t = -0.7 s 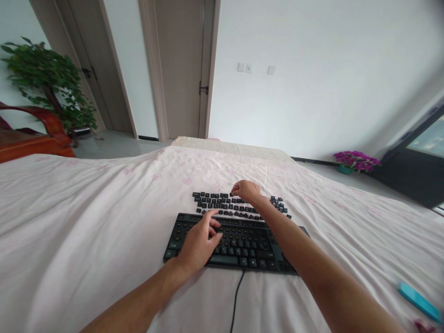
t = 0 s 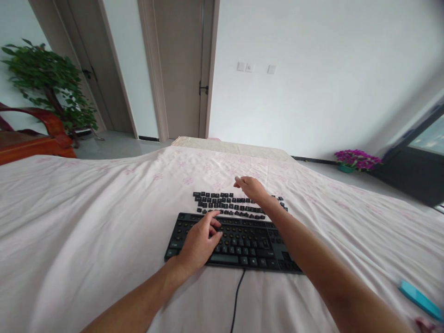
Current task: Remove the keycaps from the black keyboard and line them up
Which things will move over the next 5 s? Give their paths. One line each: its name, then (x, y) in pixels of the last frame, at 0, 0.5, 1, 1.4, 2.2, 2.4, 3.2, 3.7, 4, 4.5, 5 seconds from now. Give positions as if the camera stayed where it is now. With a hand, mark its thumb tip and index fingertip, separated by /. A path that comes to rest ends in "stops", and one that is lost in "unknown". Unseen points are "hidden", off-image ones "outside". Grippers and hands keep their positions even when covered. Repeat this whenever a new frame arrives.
small metal prying tool: (237, 179) (241, 226) (236, 238) hidden hidden hidden (248, 257) (229, 228) (230, 227) hidden hidden
black keycap: hidden hidden hidden hidden hidden hidden hidden (225, 221) (226, 222) (238, 193) (236, 195)
left hand: (217, 233)/(220, 213) (220, 239)/(226, 223) (229, 245)/(232, 240) (238, 242)/(232, 243) (237, 239)/(231, 242) (236, 240)/(229, 241) (229, 237)/(229, 237) (231, 229)/(224, 219) (229, 232)/(225, 217) (226, 233)/(228, 217) (224, 232)/(228, 220)
right hand: (237, 180)/(236, 187) (241, 218)/(238, 222) (235, 234)/(235, 240) (233, 234)/(231, 243) (240, 242)/(238, 248) (236, 227)/(236, 244) (233, 248)/(231, 245) (232, 228)/(229, 227) (233, 228)/(231, 228) (242, 192)/(241, 191) (239, 194)/(238, 193)

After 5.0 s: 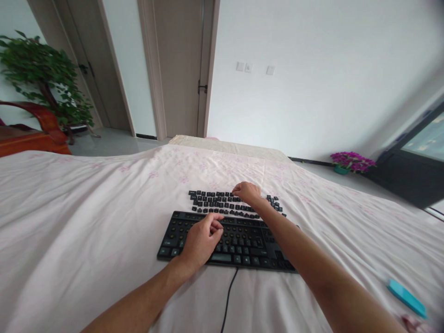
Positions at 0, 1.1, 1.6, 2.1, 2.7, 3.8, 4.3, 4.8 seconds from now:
left hand: (219, 230)/(223, 219) (231, 247)/(233, 231) (234, 243)/(228, 243) (238, 238)/(235, 244) (235, 243)/(236, 235) (226, 228)/(225, 212) (225, 229)/(228, 216) (224, 231)/(229, 218)
right hand: (235, 193)/(235, 192) (246, 217)/(241, 234) (234, 234)/(232, 245) (244, 231)/(242, 246) (255, 225)/(244, 236) (245, 195)/(244, 195) (240, 193)/(240, 192) (242, 181)/(241, 189)

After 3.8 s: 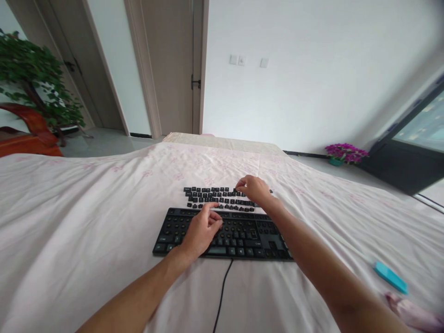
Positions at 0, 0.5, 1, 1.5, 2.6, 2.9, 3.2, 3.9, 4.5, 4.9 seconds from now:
small metal prying tool: hidden hidden (237, 175) (239, 215) hidden hidden hidden (239, 208) (236, 211) (235, 209)
left hand: (220, 222)/(219, 206) (219, 223)/(222, 210) (219, 224)/(223, 212) (223, 231)/(229, 222) (239, 232)/(234, 236) (239, 231)/(239, 236) (238, 233)/(234, 233) (232, 218)/(233, 217) (230, 218)/(226, 212) (228, 219)/(223, 203)
right hand: (239, 189)/(238, 189) (235, 188)/(235, 187) (235, 176)/(236, 184) (242, 211)/(240, 217) (237, 223)/(238, 237) (241, 227)/(240, 238) (246, 221)/(240, 234) (236, 216)/(235, 218) (235, 220)/(230, 219) (233, 219)/(226, 216)

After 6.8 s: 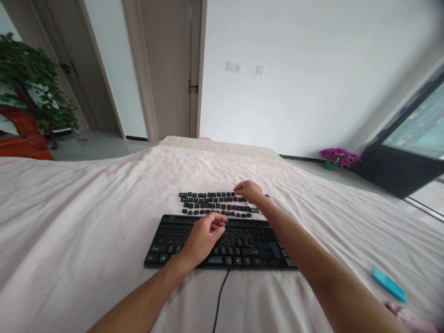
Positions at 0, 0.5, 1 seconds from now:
small metal prying tool: hidden (244, 200) (243, 237)
left hand: (223, 229)/(227, 221) (223, 232)/(228, 225) (232, 246)/(237, 239)
right hand: (237, 192)/(236, 191) (251, 192)/(243, 201) (246, 229)/(239, 237)

